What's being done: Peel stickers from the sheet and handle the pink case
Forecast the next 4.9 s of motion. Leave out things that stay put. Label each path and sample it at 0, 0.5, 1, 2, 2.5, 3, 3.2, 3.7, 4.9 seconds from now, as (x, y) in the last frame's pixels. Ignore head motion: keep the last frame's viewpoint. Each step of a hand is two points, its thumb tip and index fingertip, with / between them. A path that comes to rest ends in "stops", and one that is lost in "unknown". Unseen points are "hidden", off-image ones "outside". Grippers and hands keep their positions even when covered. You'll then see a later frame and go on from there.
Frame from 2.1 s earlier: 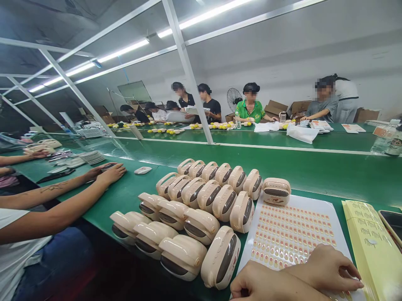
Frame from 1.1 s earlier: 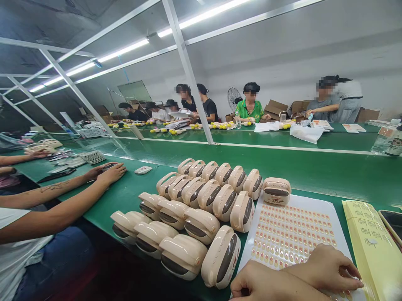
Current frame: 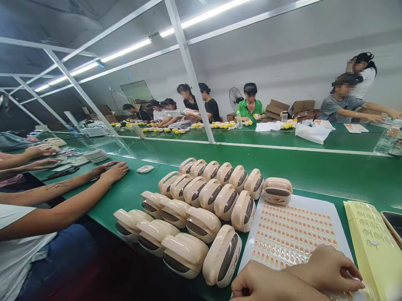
left hand: (365, 291)/(360, 279) (365, 290)/(359, 279) (364, 291)/(360, 280) (369, 293)/(363, 290) unknown

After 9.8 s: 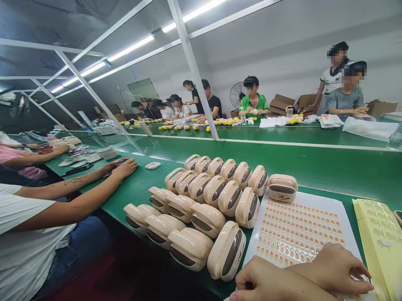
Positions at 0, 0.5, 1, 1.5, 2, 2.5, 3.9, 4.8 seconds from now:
left hand: (372, 290)/(368, 276) (374, 291)/(369, 281) stops

